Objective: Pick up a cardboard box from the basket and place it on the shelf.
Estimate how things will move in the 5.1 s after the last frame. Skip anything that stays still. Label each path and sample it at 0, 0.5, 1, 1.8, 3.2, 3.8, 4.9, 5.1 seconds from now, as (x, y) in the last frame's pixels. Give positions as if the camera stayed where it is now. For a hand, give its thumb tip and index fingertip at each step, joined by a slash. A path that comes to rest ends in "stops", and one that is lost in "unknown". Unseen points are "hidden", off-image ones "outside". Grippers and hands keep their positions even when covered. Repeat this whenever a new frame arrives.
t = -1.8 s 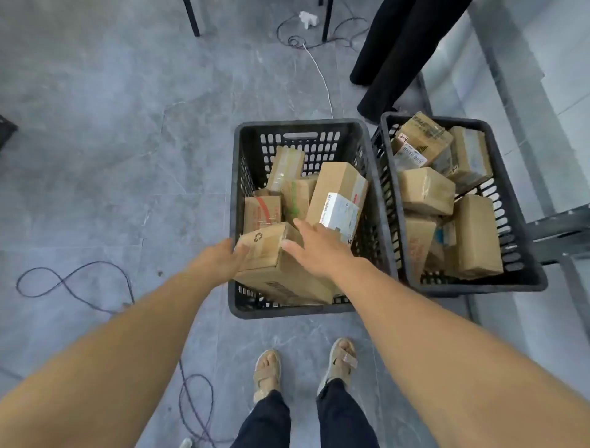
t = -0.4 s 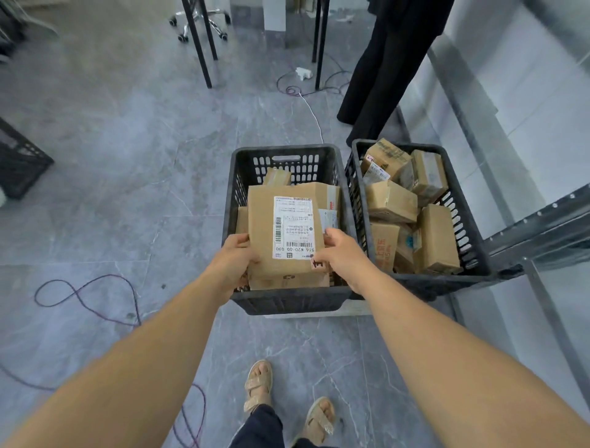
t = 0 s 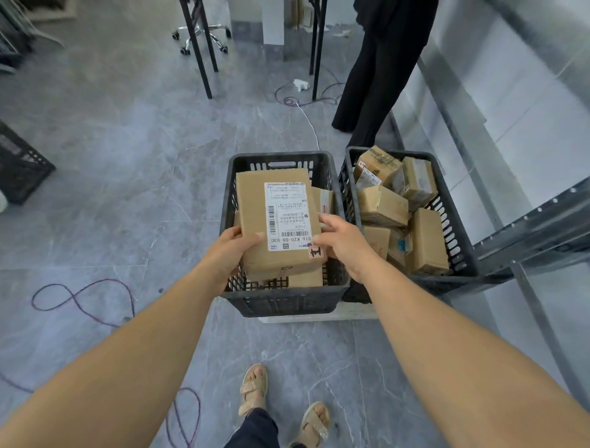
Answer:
flat cardboard box with white shipping label and 1-4 sticker: (278, 222) (307, 178) (325, 147) (337, 179) hidden hidden hidden hidden
left hand: (262, 233)/(253, 227) (275, 194)/(260, 189) (287, 161)/(263, 138) (327, 122)/(307, 70) unknown
right hand: (312, 240)/(307, 219) (322, 214)/(324, 194) (341, 191)/(351, 170) (366, 200)/(379, 145) unknown

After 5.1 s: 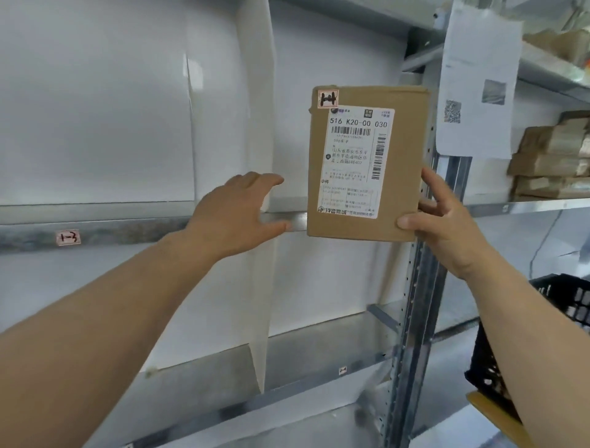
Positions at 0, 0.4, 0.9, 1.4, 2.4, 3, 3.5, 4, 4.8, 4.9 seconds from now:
flat cardboard box with white shipping label and 1-4 sticker: (367, 163) (360, 144) (318, 160) (327, 160) hidden hidden hidden hidden hidden hidden
left hand: (291, 217)/(283, 170) (338, 183)/(310, 151) (302, 189)/(288, 172) (313, 190)/(295, 161) outside unknown
right hand: (396, 223)/(409, 159) (381, 189)/(389, 142) (337, 196)/(343, 158) (343, 190)/(350, 151) outside unknown

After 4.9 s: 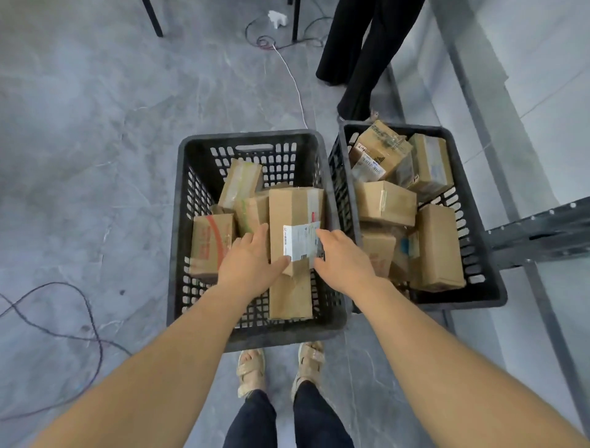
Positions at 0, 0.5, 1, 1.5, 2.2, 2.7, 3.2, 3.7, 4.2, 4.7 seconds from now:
taped cardboard box with red mark and 2-4 sticker: (295, 228) (295, 225) (277, 218) (259, 161) (286, 96) (394, 30) outside hidden hidden hidden
left hand: (288, 252)/(266, 220) (294, 235)/(270, 215) (259, 229)/(246, 206) (232, 201)/(230, 172) (202, 49)/(150, 6) (373, 109)/(348, 47) (572, 156)/outside unknown
right hand: (313, 255)/(315, 229) (309, 255)/(311, 232) (299, 234)/(303, 212) (288, 195)/(295, 166) (342, 146)/(355, 118) (388, 155)/(400, 137) outside unknown

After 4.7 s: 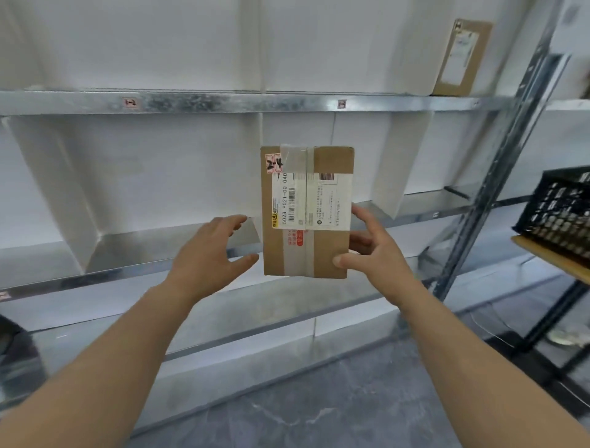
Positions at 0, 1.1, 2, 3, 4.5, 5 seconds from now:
taped cardboard box with red mark and 2-4 sticker: (306, 212) (413, 157) (468, 152) (442, 167) (452, 174) hidden
left hand: (258, 252)/(243, 213) (373, 191)/(367, 166) (429, 187)/(421, 169) (415, 197)/(408, 188) (380, 252)/(360, 247) (304, 354)/(266, 350)
right hand: (334, 261)/(345, 204) (423, 191)/(428, 158) (470, 185)/(475, 155) (431, 198)/(427, 177) (393, 248)/(379, 237) (323, 331)/(297, 315)

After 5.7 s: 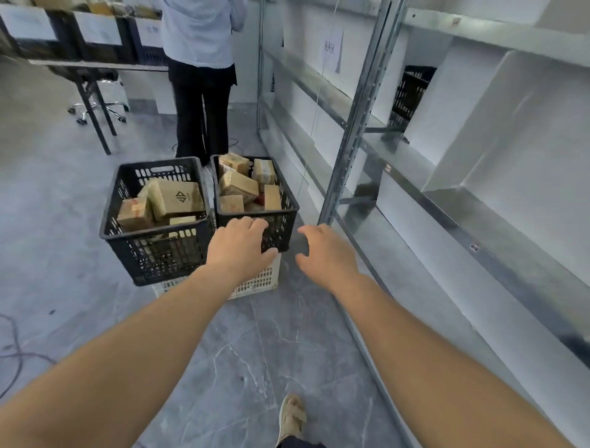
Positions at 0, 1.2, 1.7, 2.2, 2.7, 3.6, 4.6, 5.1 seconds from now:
cardboard box with 7786 label and 1-3 sticker: (174, 198) (174, 198) (174, 198) (175, 196) (177, 209) (160, 178) (173, 133) (209, 116)
left hand: (277, 244)/(265, 222) (130, 159)/(121, 155) (147, 164)/(139, 161) (156, 170)/(148, 169) (155, 183)/(150, 185) (147, 150)/(147, 146) (134, 103)/(147, 122) (169, 97)/(173, 103)
right hand: (298, 250)/(299, 227) (163, 156)/(161, 147) (175, 165)/(174, 160) (182, 179)/(183, 175) (171, 186)/(177, 184) (145, 147)/(163, 160) (166, 119)/(177, 130) (196, 116)/(206, 119)

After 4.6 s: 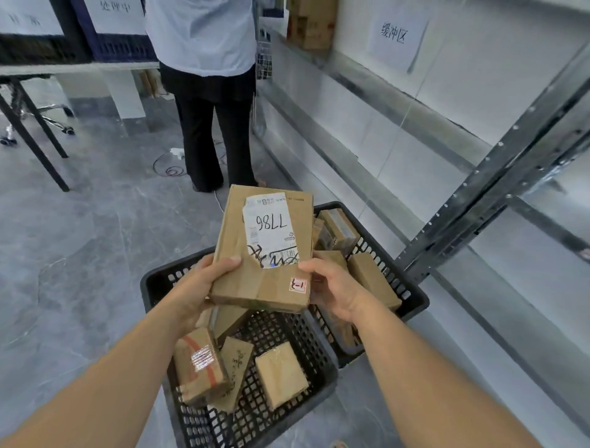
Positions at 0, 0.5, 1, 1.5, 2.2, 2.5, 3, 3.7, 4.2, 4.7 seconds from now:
cardboard box with 7786 label and 1-3 sticker: (265, 248) (345, 220) (414, 257) (480, 228) outside outside outside hidden hidden hidden
left hand: (245, 259)/(238, 257) (330, 243)/(304, 229) (403, 239)/(387, 194) (458, 220)/(385, 178) outside outside outside unknown
right hand: (296, 265)/(290, 256) (367, 259)/(363, 246) (477, 304)/(470, 260) (528, 304)/(503, 255) outside outside outside unknown

